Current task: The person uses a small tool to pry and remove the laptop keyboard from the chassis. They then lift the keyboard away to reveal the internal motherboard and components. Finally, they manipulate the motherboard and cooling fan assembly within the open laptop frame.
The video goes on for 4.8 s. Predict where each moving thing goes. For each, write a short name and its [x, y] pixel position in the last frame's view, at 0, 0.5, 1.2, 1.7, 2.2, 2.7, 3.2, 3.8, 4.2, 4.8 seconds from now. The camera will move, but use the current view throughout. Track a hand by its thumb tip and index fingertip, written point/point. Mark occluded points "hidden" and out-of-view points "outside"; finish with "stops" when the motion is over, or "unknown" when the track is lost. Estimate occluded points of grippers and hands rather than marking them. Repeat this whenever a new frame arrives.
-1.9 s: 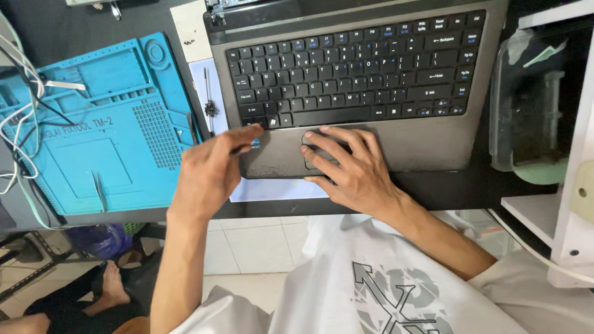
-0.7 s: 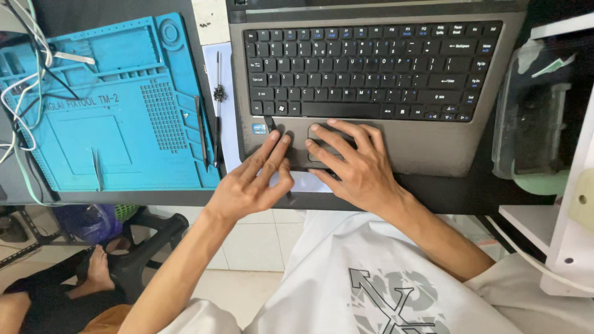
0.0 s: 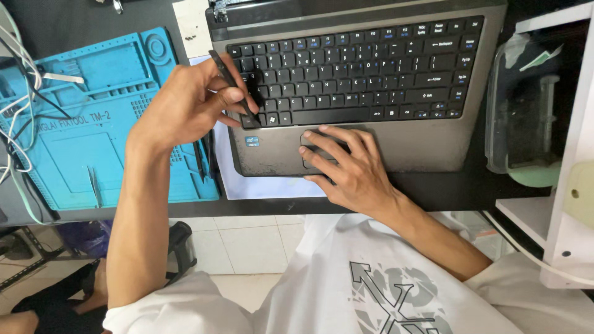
black plastic pry tool: [234, 86] [239, 81] [242, 150] [264, 156] [278, 163] [287, 159] [227, 126] [227, 78] [225, 76] [230, 135]
left hand: [239, 92]/[239, 90] [241, 86]/[244, 83] [237, 151]/[250, 132] [268, 160]/[265, 172] [272, 163]/[277, 163] [284, 157]/[284, 155] [232, 128]/[231, 127] [240, 89]/[236, 94] [236, 84]/[238, 87] [239, 135]/[241, 128]

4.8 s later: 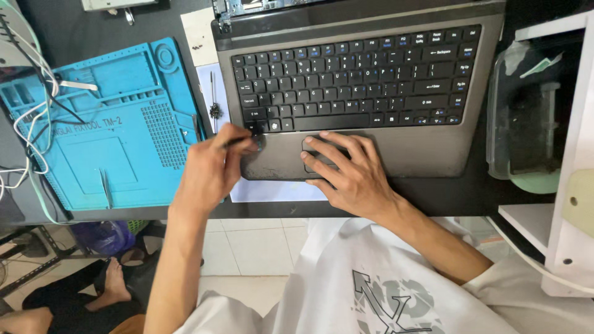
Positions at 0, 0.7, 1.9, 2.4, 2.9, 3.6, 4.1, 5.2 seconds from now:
black plastic pry tool: [234, 142] [271, 173] [219, 148] [193, 126] [200, 132] [206, 140] [208, 140] [201, 143]
left hand: [242, 142]/[244, 134] [270, 164]/[271, 161] [227, 133]/[226, 137] [202, 111]/[213, 121] [209, 119]/[220, 127] [212, 128]/[222, 133] [214, 129]/[227, 133] [208, 130]/[223, 133]
right hand: [311, 182]/[306, 157] [309, 183]/[304, 158] [311, 184]/[305, 160] [310, 186]/[304, 162] [309, 185]/[304, 159] [309, 185]/[304, 161] [308, 186]/[303, 161] [304, 190]/[293, 153]

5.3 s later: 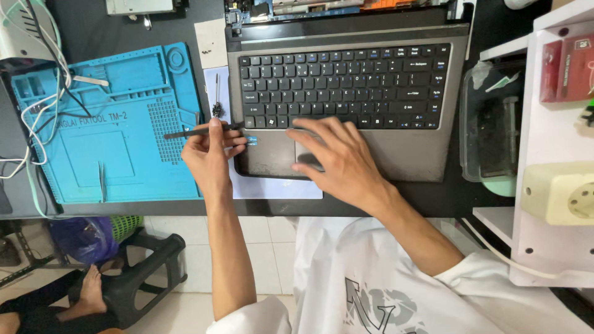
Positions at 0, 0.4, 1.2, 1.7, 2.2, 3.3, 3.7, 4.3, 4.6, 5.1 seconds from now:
black plastic pry tool: [202, 132] [206, 131] [195, 55] [225, 27] [235, 18] [255, 53] [250, 37] [263, 66] [253, 25] [180, 45]
left hand: [214, 121]/[224, 126] [209, 123]/[219, 124] [203, 49]/[214, 53] [237, 22]/[244, 28] [248, 19]/[252, 29] [264, 50]/[268, 46] [262, 40]/[265, 41] [274, 60]/[277, 52] [268, 32]/[270, 36] [198, 39]/[205, 46]
right hand: [298, 172]/[292, 135] [281, 110]/[282, 57] [279, 113]/[281, 52] [280, 110]/[283, 44] [331, 102]/[367, 29] [334, 95]/[378, 21] [334, 96]/[375, 22] [333, 94]/[377, 22] [334, 96]/[376, 23] [335, 98]/[372, 29]

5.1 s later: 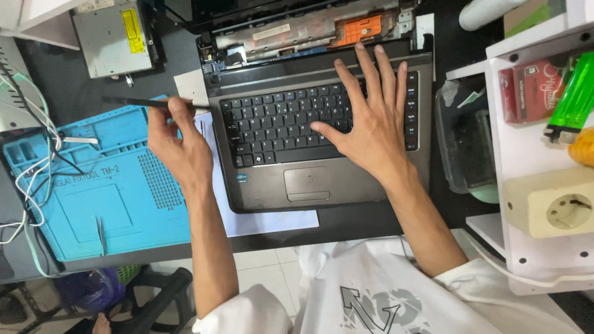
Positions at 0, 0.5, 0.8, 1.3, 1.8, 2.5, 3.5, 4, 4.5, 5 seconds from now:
black plastic pry tool: [158, 103] [194, 112] [172, 111] [188, 108] [162, 111] [214, 110] [205, 108] [208, 113] [213, 122] [194, 140]
left hand: [174, 96]/[182, 99] [205, 109]/[203, 106] [186, 103]/[196, 110] [203, 101]/[210, 104] [166, 105]/[181, 107] [235, 110]/[232, 112] [222, 105]/[227, 112] [220, 102]/[224, 113] [217, 106]/[223, 112] [199, 122]/[220, 131]
right hand: [314, 128]/[338, 63] [267, 140]/[260, 82] [262, 142]/[254, 82] [260, 139]/[248, 90] [253, 135]/[250, 91] [245, 125]/[256, 85] [234, 122]/[257, 86] [245, 117]/[266, 84] [258, 99]/[282, 86] [267, 100]/[288, 91]

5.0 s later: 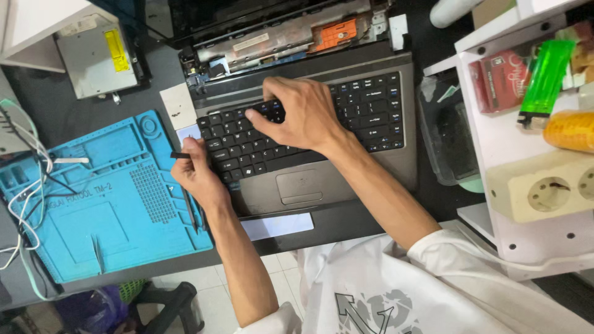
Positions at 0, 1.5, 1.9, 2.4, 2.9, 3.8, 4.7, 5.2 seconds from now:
black plastic pry tool: [184, 156] [196, 141] [276, 99] hidden hidden hidden hidden [123, 133]
left hand: [187, 138]/[209, 145] [218, 118]/[205, 127] [290, 110]/[261, 93] [363, 116]/[311, 80] [360, 120]/[319, 82] [392, 122]/[343, 79] [144, 111]/[130, 113] [280, 122]/[268, 104]
right hand: [252, 112]/[272, 101] [333, 59]/[338, 44] [333, 58]/[338, 43] [339, 54]/[338, 41] [356, 46]/[338, 40] [346, 44]/[348, 32] [328, 85]/[346, 80] [322, 88]/[353, 84]

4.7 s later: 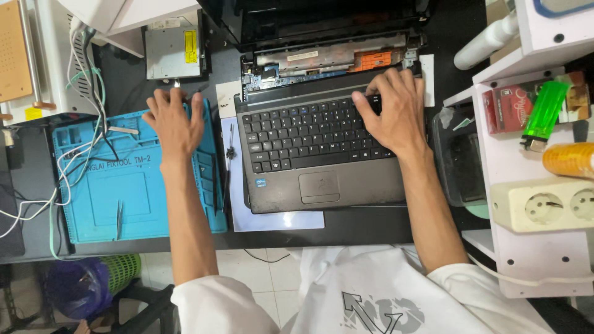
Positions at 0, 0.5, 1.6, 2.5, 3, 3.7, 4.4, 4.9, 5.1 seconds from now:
black laptop keyboard: [327, 133] [330, 133] [333, 132] [324, 129] [326, 128] [339, 114] [305, 120] [304, 140] [322, 137]
left hand: [199, 97]/[187, 98] [313, 116]/[305, 102] [352, 97]/[330, 89] [317, 95]/[303, 98] [318, 98]/[298, 104] [301, 91]/[289, 95] [220, 149]/[214, 136] [226, 158]/[222, 148] [244, 148]/[242, 138]
right hand: [355, 97]/[370, 97] [350, 97]/[375, 99] [381, 66]/[389, 81] [378, 66]/[389, 81] [388, 60]/[399, 84] [406, 82]/[412, 72] [413, 99]/[422, 71] [413, 151]/[431, 121] [419, 147]/[435, 122]

